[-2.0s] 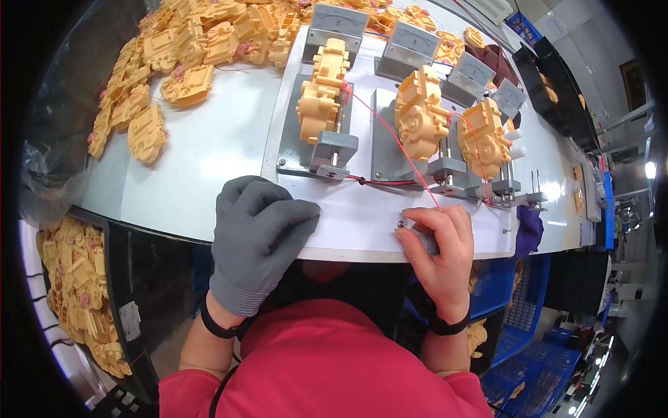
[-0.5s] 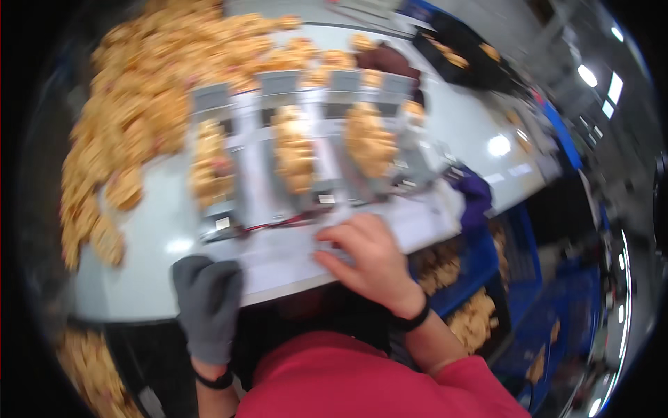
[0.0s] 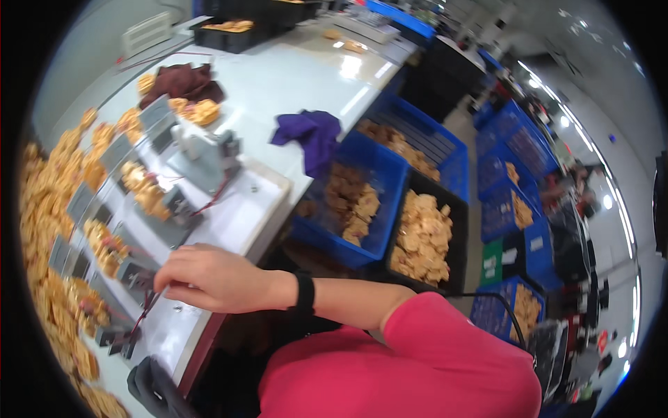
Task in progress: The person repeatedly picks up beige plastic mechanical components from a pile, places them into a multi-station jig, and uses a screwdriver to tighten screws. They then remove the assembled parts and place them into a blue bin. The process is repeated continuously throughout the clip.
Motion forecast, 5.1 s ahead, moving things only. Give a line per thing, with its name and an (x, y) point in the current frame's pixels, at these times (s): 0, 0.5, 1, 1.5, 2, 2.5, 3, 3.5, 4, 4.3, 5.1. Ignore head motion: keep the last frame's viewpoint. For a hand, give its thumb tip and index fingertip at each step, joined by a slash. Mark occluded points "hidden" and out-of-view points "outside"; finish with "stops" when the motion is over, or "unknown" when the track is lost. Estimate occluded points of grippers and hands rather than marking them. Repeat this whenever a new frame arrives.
left hand: (155, 371)/(149, 363) (146, 357)/(144, 354) (140, 352)/(138, 349) (155, 358)/(145, 351) (174, 367)/(162, 360) (167, 362)/(156, 355) (172, 363)/(160, 357) (168, 359)/(157, 354) (167, 358)/(157, 353) (168, 358)/(158, 353) (165, 367)/(157, 362)
right hand: (170, 299)/(167, 289) (167, 293)/(173, 289) (165, 299)/(176, 285) (175, 299)/(184, 290) (206, 288)/(198, 284) (195, 286)/(184, 282) (200, 298)/(187, 293) (197, 296)/(187, 291) (197, 297)/(188, 291) (199, 297)/(191, 292) (191, 304)/(186, 297)

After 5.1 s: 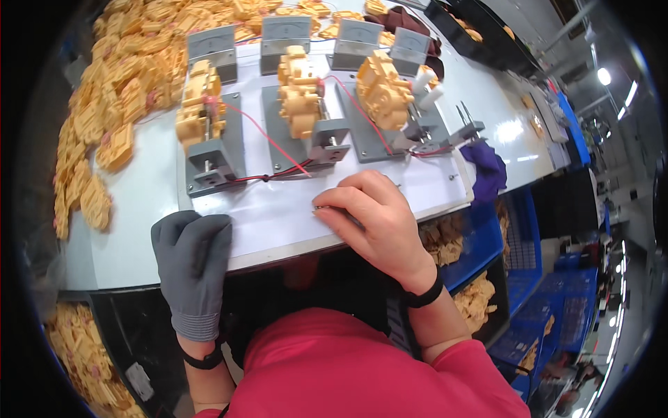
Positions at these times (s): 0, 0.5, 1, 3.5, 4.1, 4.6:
right hand: (325, 212)/(330, 204) (324, 213)/(330, 206) (326, 211)/(333, 207) (349, 213)/(344, 194) (333, 212)/(328, 201) (307, 211)/(319, 204)

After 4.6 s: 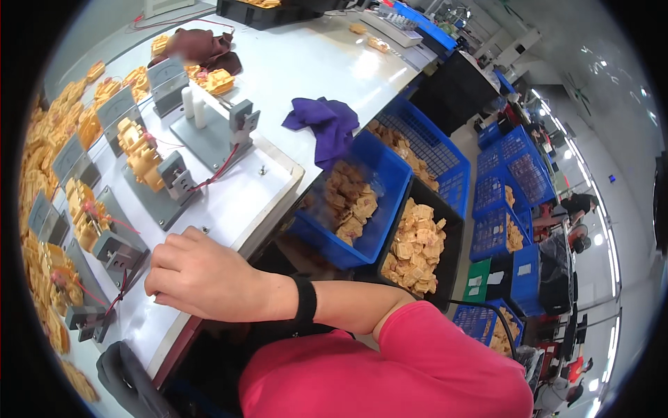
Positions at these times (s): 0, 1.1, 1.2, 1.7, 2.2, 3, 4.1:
left hand: (119, 352)/(115, 346) (124, 360)/(117, 352) (139, 354)/(124, 347) (142, 348)/(129, 344) (143, 348)/(130, 343) (140, 359)/(131, 356) (143, 353)/(131, 348)
right hand: (162, 300)/(162, 291) (159, 300)/(157, 293) (169, 291)/(169, 283) (177, 285)/(164, 276) (180, 289)/(169, 279) (173, 301)/(161, 288) (176, 291)/(162, 279)

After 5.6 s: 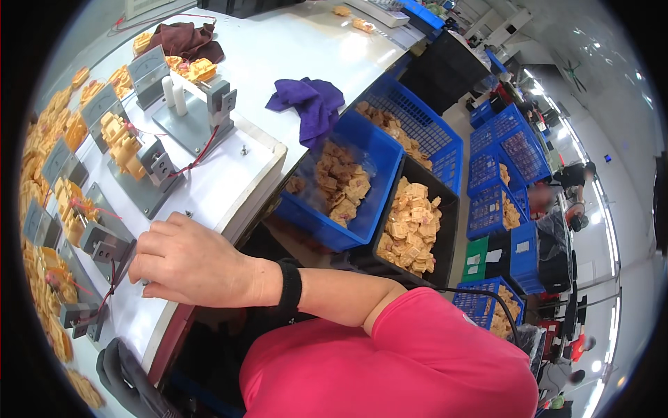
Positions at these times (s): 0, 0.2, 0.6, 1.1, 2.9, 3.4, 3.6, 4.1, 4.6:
left hand: (120, 356)/(112, 342) (126, 358)/(117, 348) (138, 350)/(126, 344) (139, 346)/(128, 341) unknown
right hand: (153, 295)/(146, 282) (153, 294)/(145, 281) (166, 286)/(151, 272) (167, 281)/(159, 267) (139, 255)/(130, 257) (138, 258)/(131, 261) (137, 259)/(131, 259) (129, 271)/(128, 264) (134, 270)/(134, 264)

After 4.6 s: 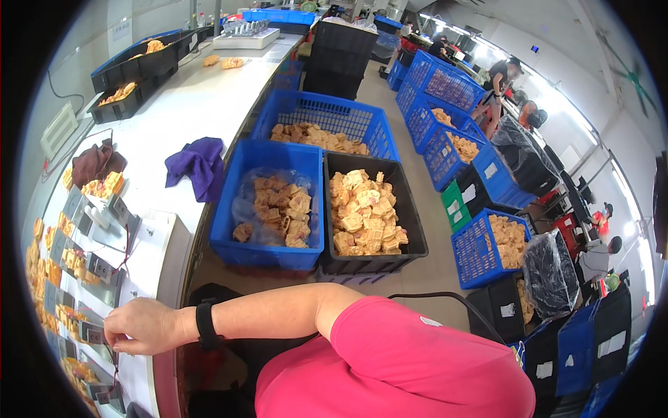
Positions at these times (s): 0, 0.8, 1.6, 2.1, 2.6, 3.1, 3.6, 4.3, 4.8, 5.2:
left hand: (134, 405)/(124, 406) (145, 417)/(140, 412) (132, 406)/(124, 408) (155, 415)/(147, 414) (156, 408)/(146, 409) (161, 409)/(150, 410) outside (143, 414)/(146, 417) outside/(141, 416) outside/(140, 416)
right hand: (123, 349)/(121, 345) (182, 135)/(200, 101) (150, 380)/(144, 372) (154, 374)/(144, 372) (153, 379)/(139, 383) (157, 383)/(143, 387) (146, 386)/(141, 386) (145, 391)/(144, 384) stops

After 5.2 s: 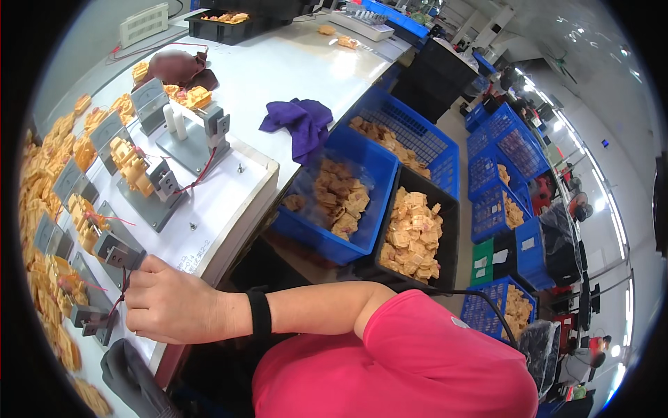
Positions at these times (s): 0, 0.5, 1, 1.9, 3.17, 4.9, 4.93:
left hand: (125, 351)/(118, 344) (124, 352)/(117, 345) (127, 357)/(119, 351) (143, 343)/(133, 338) stops
right hand: (144, 328)/(150, 323) (143, 329)/(149, 325) (141, 329)/(148, 324) (156, 316)/(145, 315) unknown

